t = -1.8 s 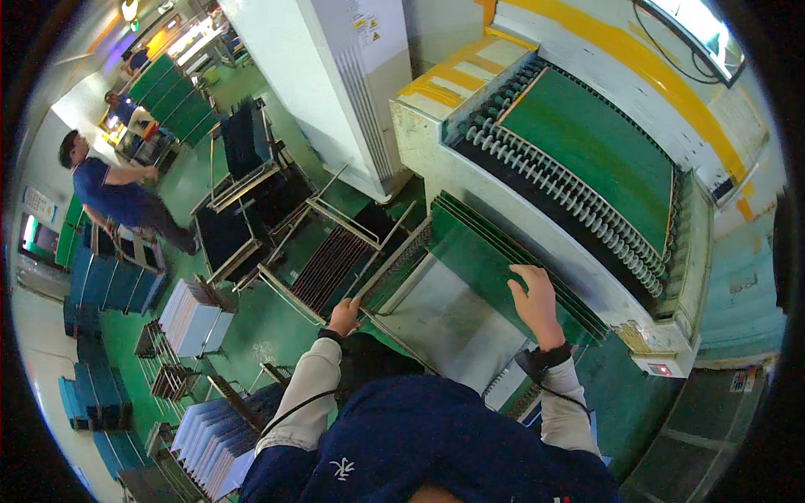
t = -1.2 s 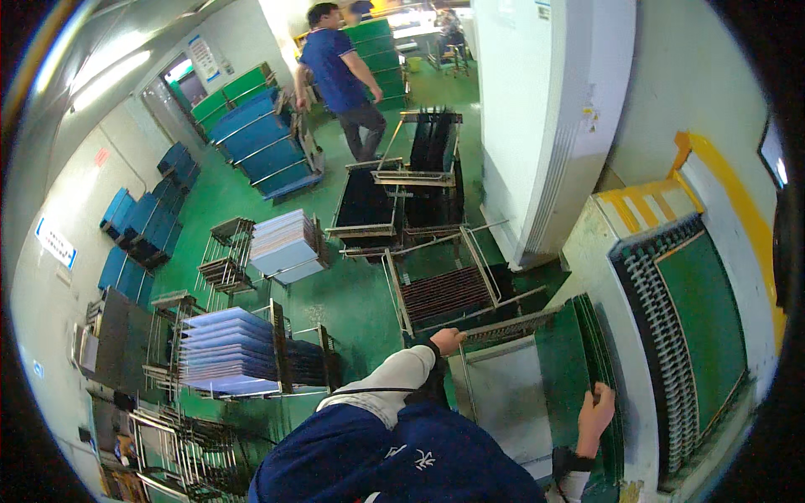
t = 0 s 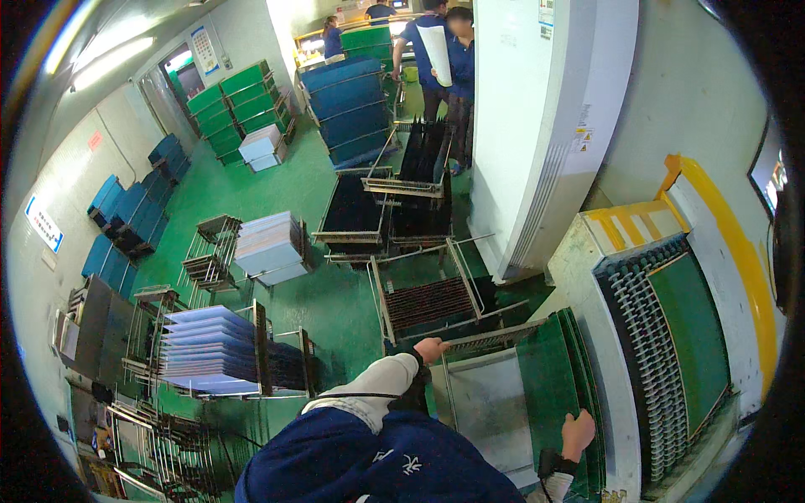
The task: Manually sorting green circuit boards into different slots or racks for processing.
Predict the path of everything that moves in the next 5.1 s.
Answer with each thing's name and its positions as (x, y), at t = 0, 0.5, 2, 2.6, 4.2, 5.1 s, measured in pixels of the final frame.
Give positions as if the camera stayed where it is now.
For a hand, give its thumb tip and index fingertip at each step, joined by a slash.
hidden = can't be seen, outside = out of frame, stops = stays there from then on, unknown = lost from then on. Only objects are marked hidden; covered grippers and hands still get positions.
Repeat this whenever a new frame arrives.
green circuit board: (553, 396) (553, 394) (672, 350) (653, 372) (669, 379) (672, 369)
right hand: (570, 417)/(583, 413) (571, 417)/(584, 413) (634, 455)/(642, 448) (611, 431)/(611, 427) (617, 409)/(614, 406) (626, 399)/(616, 395)

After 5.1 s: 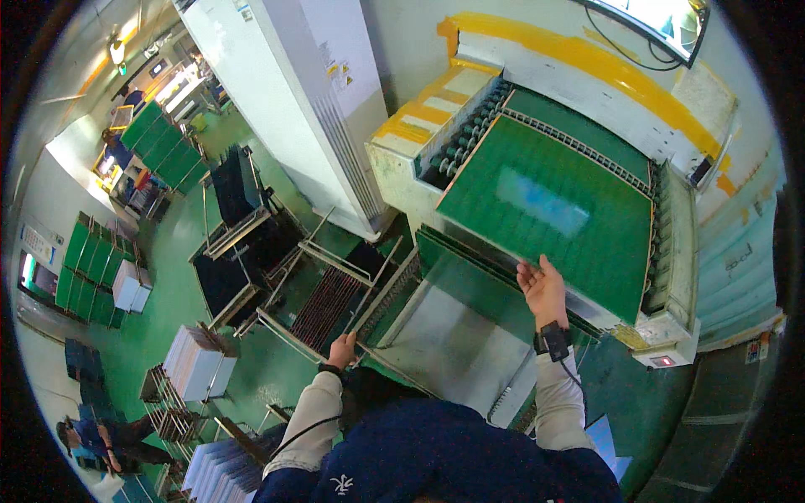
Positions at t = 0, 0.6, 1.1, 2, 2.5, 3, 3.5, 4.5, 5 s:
green circuit board: (553, 214) (503, 236) stops
right hand: (545, 257)/(533, 260) (512, 284)/(515, 276) (506, 294)/(507, 279) (520, 298)/(525, 287) stops

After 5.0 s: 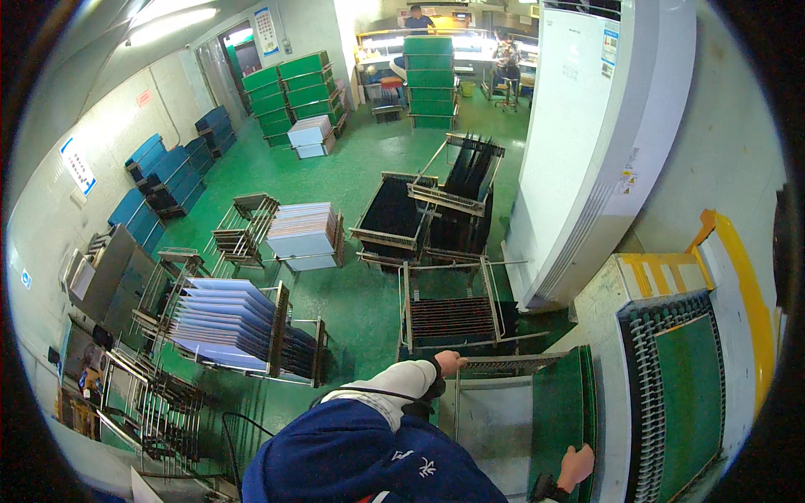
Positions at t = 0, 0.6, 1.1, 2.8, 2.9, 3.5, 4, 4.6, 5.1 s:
green circuit board: (557, 423) (557, 423) (558, 422) (559, 427) (560, 427) (567, 419) (560, 419) (662, 423) (643, 420)
right hand: (572, 451)/(584, 449) (572, 451)/(584, 450) (572, 450)/(584, 450) (574, 451)/(583, 453) (573, 453)/(582, 455) (575, 448)/(584, 452) (586, 454)/(599, 452) outside (604, 484)/(606, 479)

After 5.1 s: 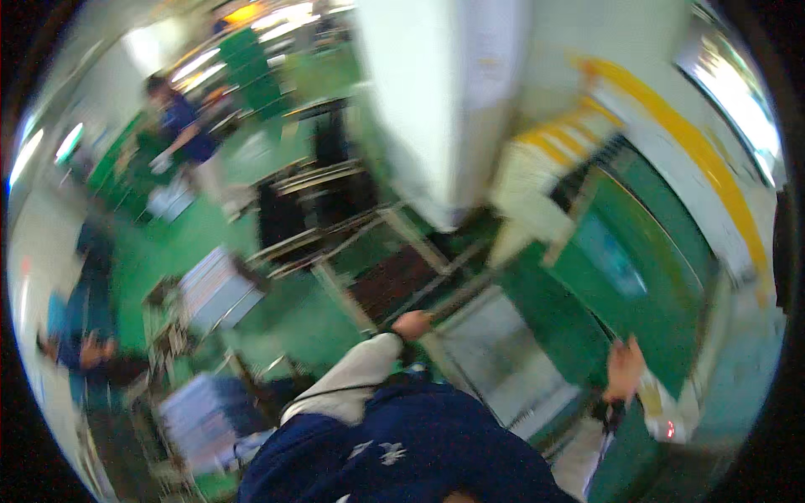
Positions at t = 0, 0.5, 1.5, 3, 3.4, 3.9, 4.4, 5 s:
green circuit board: (629, 277) (632, 277) (638, 265) (644, 259) (647, 255) (650, 242) stops
right hand: (629, 344)/(627, 338) (632, 310)/(622, 310) (637, 301)/(627, 301) (639, 296)/(631, 293) (638, 296)/(629, 293) (601, 307)/(598, 309) (581, 319)/(585, 313) (584, 321)/(591, 314)

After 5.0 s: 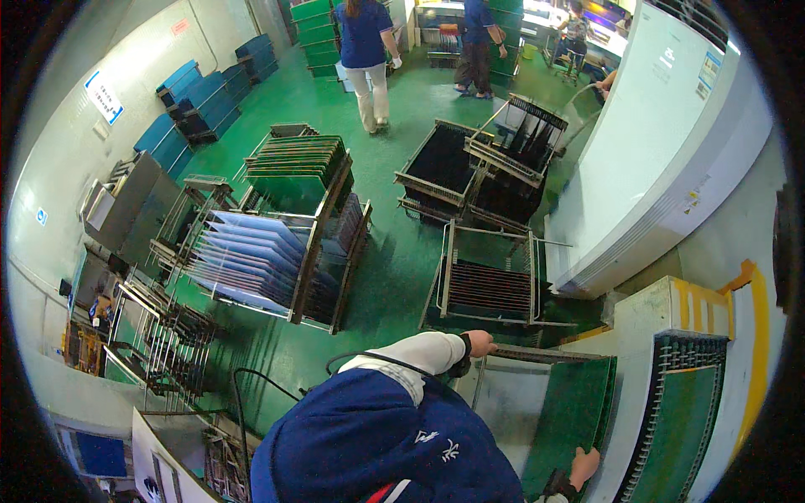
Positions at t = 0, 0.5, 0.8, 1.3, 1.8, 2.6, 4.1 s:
left hand: (496, 347)/(487, 346) (495, 345)/(485, 345) (488, 351)/(485, 347) (487, 353)/(482, 347) (489, 355)/(477, 348) (478, 354)/(472, 348) (476, 354)/(476, 352)

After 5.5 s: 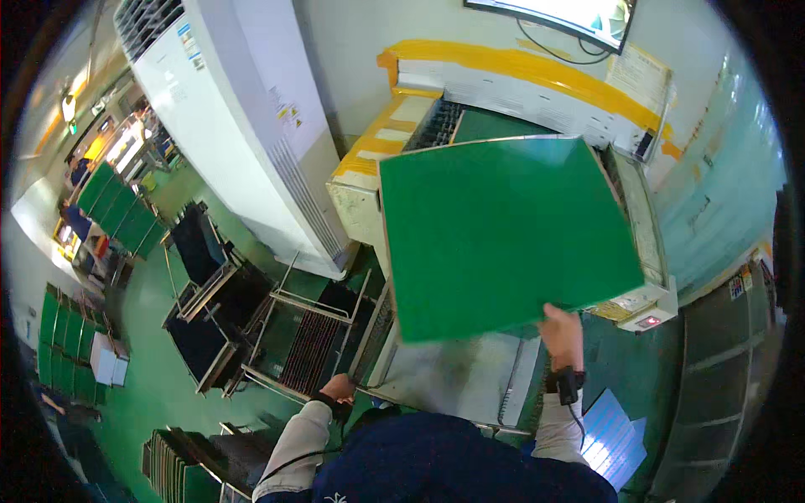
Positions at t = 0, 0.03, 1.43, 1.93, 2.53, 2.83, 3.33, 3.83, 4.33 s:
green circuit board: (506, 236) (504, 236) (512, 220) (503, 220) (503, 213) (503, 206) (511, 204) (511, 198) (503, 197)
left hand: (353, 388)/(350, 396) (352, 389)/(350, 396) (350, 386)/(349, 387) (356, 386)/(354, 387) (360, 384)/(360, 386) (361, 380)/(360, 382) (362, 380)/(359, 384) (351, 384)/(350, 389) (352, 388)/(351, 388)
right hand: (560, 301)/(554, 296) (553, 301)/(547, 296) (518, 276)/(512, 280) (523, 270)/(513, 271) (522, 256)/(512, 259) (519, 253)/(509, 257) (527, 255)/(519, 256) (522, 251)/(511, 256) (487, 279)/(493, 273)

